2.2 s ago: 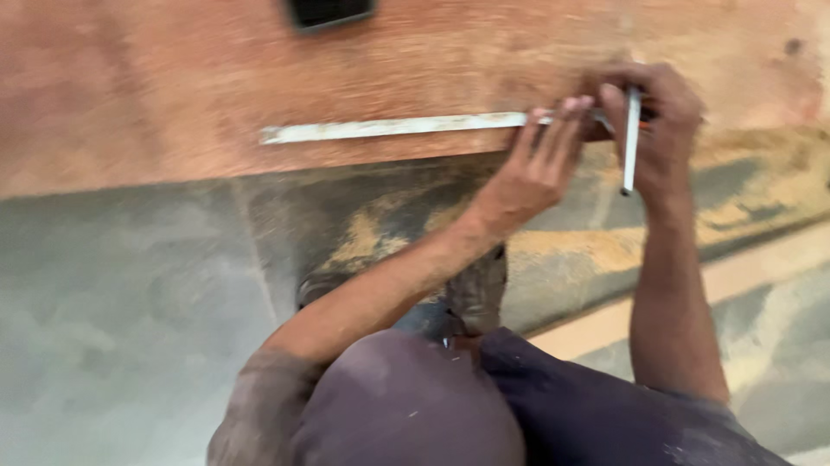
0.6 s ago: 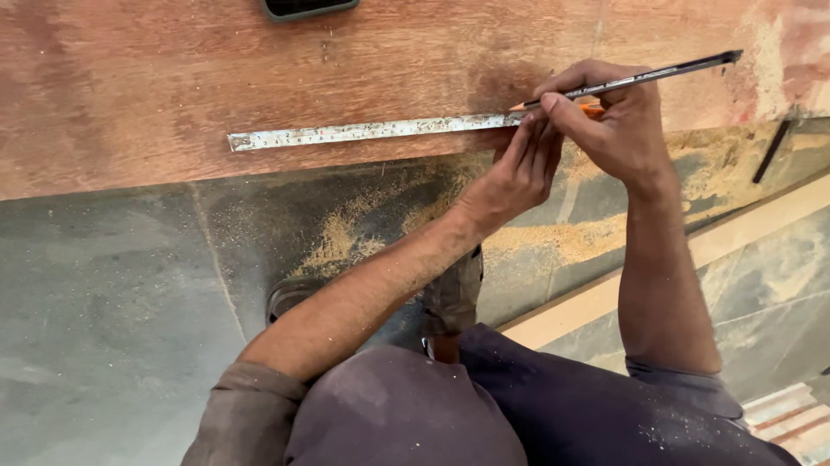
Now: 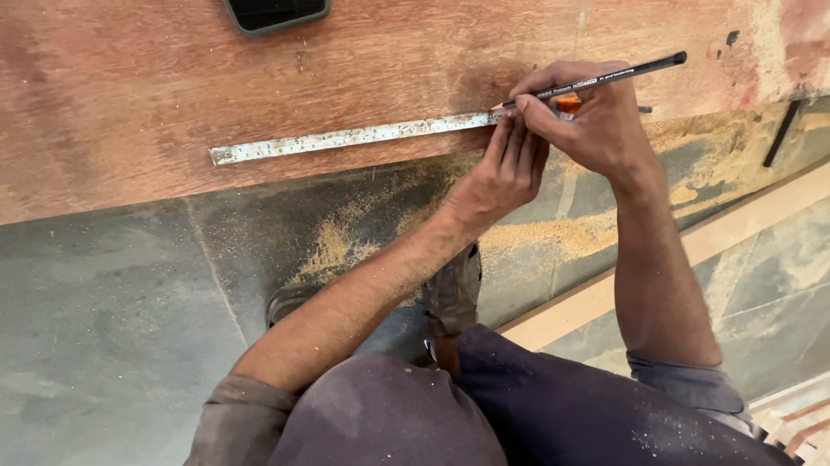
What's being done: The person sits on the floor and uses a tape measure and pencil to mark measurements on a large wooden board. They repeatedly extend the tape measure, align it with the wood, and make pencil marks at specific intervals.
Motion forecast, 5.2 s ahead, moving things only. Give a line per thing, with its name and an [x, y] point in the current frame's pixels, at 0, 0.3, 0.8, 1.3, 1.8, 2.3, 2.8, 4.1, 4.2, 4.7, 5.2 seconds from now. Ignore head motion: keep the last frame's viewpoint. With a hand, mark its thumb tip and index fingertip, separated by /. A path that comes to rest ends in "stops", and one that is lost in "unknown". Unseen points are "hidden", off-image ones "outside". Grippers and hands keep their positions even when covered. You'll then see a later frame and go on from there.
orange and white tape measure: [565, 106] [566, 106] [576, 114] [518, 195] [498, 240] [481, 241] [359, 146] [349, 138] [347, 135] [350, 140] [355, 143]
black and silver pencil: [590, 83] [588, 84] [597, 111] [523, 206] [501, 246] [529, 244] [615, 129] [641, 130] stops
left hand: [527, 147]/[533, 124] [525, 149]/[531, 124] [531, 145]/[545, 115] [498, 199]/[502, 181] [521, 242]/[543, 238] [504, 238]/[488, 164] [397, 130]/[377, 122] [380, 118]/[367, 111] [382, 117]/[369, 110] [383, 113]/[366, 109] [384, 112]/[373, 111]
right hand: [524, 102]/[523, 91] [523, 102]/[523, 91] [559, 81]/[555, 68] [502, 180]/[510, 173] [464, 244]/[466, 228] [501, 229]/[493, 221] [575, 93]/[581, 91] [617, 93]/[622, 89] stops

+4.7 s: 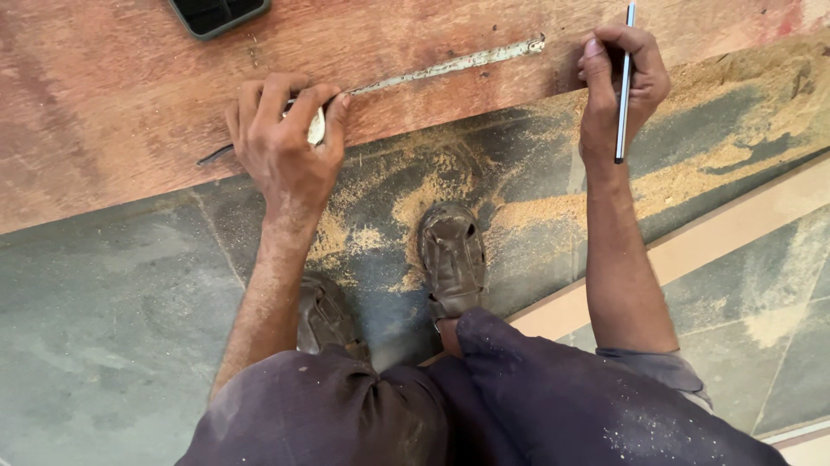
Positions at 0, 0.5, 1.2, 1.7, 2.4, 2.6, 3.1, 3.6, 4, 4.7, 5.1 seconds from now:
orange and white tape measure: [314, 126] [318, 127] [320, 131] [320, 133] [321, 131] [320, 132] [322, 132] [322, 132] [274, 160] [281, 223] [323, 237]
black and silver pencil: [625, 80] [622, 79] [578, 95] [570, 93] [569, 94] [571, 94] [573, 94] [569, 98] [521, 114] [404, 155] [272, 157]
left hand: [343, 96]/[326, 94] [343, 95]/[330, 94] [344, 96]/[334, 92] [345, 99]/[334, 93] [344, 101]/[334, 93] [346, 99]/[336, 90] [342, 99]/[334, 92] [345, 98]/[334, 92] [289, 117]/[285, 108] [308, 191]/[303, 195] [352, 257]/[339, 243]
right hand: [595, 41]/[596, 36] [594, 43]/[596, 38] [560, 58]/[574, 43] [553, 64]/[574, 44] [555, 67]/[571, 47] [552, 67]/[572, 46] [552, 66]/[571, 46] [553, 69]/[570, 51] [515, 69]/[508, 56] [378, 155]/[395, 141] [280, 200]/[253, 154]

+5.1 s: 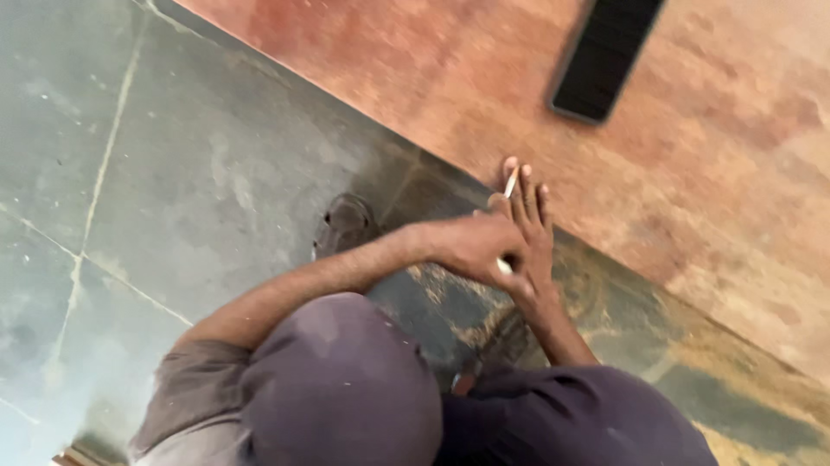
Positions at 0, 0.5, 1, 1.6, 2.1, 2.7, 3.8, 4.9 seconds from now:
orange and white tape measure: [507, 264] [404, 143] [435, 169] [414, 143] [392, 91] [381, 98] [413, 109] [428, 111]
black and silver pencil: [510, 192] [464, 164] [479, 192] [473, 171] [435, 120] [412, 120] [421, 109] [443, 124]
left hand: [522, 293]/[507, 276] [392, 144]/[413, 145] [329, 51]/[341, 56] outside outside outside [281, 47]/[250, 12] [356, 109]/[356, 69]
right hand: [485, 217]/[501, 180] [440, 138]/[461, 124] [458, 171]/[472, 173] [451, 149]/[474, 161] [414, 95]/[445, 105] [394, 94]/[415, 100] [399, 99]/[418, 96] [423, 110]/[441, 101]

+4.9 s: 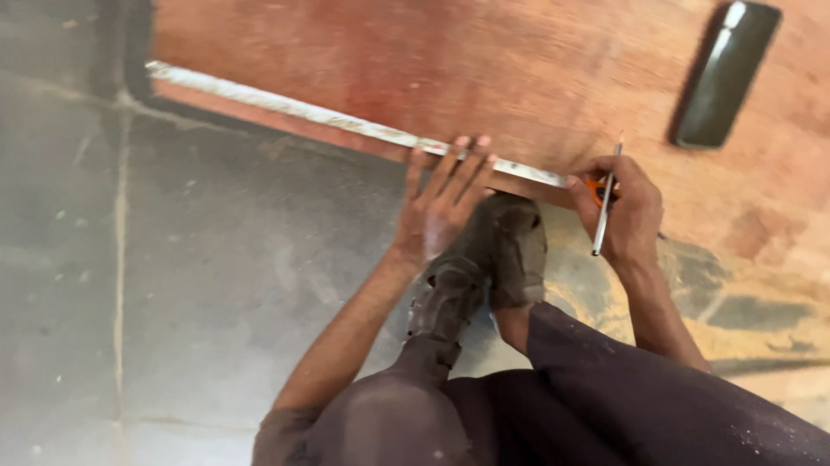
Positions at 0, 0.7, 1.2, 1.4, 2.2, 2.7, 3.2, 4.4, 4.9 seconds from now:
orange and white tape measure: [598, 189] [736, 241] [828, 267] [826, 265] [817, 258] [767, 252] [752, 251] [743, 250] [771, 257]
black and silver pencil: [608, 194] [742, 248] outside [828, 273] [815, 277] outside [817, 255] [809, 252] [766, 275]
left hand: [489, 191]/[492, 153] [586, 123]/[588, 94] [611, 110]/[631, 98] [616, 210]/[642, 216] [704, 284]/[755, 275] [707, 291]/[747, 276] [711, 280]/[736, 267] [702, 282]/[713, 274] [730, 267]/[762, 265]
right hand: [572, 180]/[593, 168] [712, 229]/[732, 232] [800, 258]/[826, 259] [796, 257]/[819, 257] [804, 253]/[820, 255] outside/[809, 232] [757, 242]/[752, 234] [747, 244]/[746, 237] [759, 240]/[764, 244]

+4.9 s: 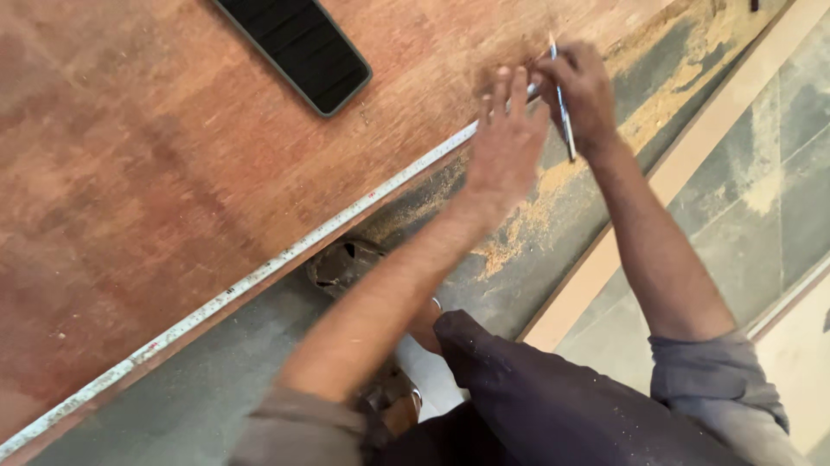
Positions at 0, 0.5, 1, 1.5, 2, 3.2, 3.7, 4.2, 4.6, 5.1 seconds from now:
orange and white tape measure: [550, 80] [496, 202] [477, 262] [421, 198] [393, 186] [390, 182] [397, 181] [393, 182] [403, 182] [406, 189]
black and silver pencil: [562, 100] [521, 222] [523, 232] [556, 158] [595, 55] [641, 53] [625, 55] [622, 59] [645, 25] outside
left hand: [512, 138]/[536, 109] [377, 252]/[365, 217] [473, 293]/[455, 210] [434, 183]/[420, 175] [405, 165]/[395, 164] [400, 155]/[386, 161] [405, 160]/[395, 159] [398, 155]/[391, 163] [409, 157]/[404, 160] [409, 160]/[403, 162]
right hand: [526, 76]/[536, 73] [477, 206]/[477, 197] [470, 227]/[464, 232] [515, 144]/[519, 142] [554, 41]/[553, 31] [608, 26]/[608, 21] [592, 28]/[593, 24] [592, 28]/[590, 26] outside outside

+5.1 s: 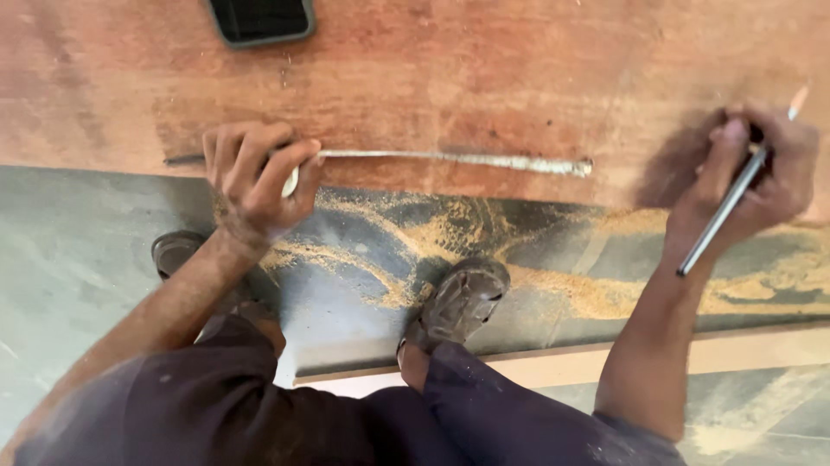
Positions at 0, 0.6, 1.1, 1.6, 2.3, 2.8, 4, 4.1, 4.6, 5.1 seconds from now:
orange and white tape measure: [289, 180] [291, 178] [293, 170] [289, 166] [288, 161] [291, 175] [302, 180] [305, 180] [313, 179] [314, 173]
black and silver pencil: [742, 183] [711, 179] [715, 178] [490, 353] [480, 382] [648, 225] [652, 204] [651, 204] [650, 201] [672, 202]
left hand: [321, 152]/[309, 149] [317, 151]/[312, 148] [323, 143]/[314, 146] [321, 141]/[309, 143] [314, 142]/[308, 141] [321, 152]/[309, 148] [332, 149]/[318, 142] [335, 146]/[323, 139] [344, 147]/[333, 142] [345, 146]/[336, 144]
right hand: [742, 118]/[743, 114] [729, 124]/[727, 114] [740, 124]/[738, 117] [456, 319]/[452, 315] [448, 361]/[441, 350] [616, 163]/[639, 156] [599, 161]/[620, 167] [601, 163]/[620, 169] [601, 159]/[620, 163] [631, 155]/[635, 153]

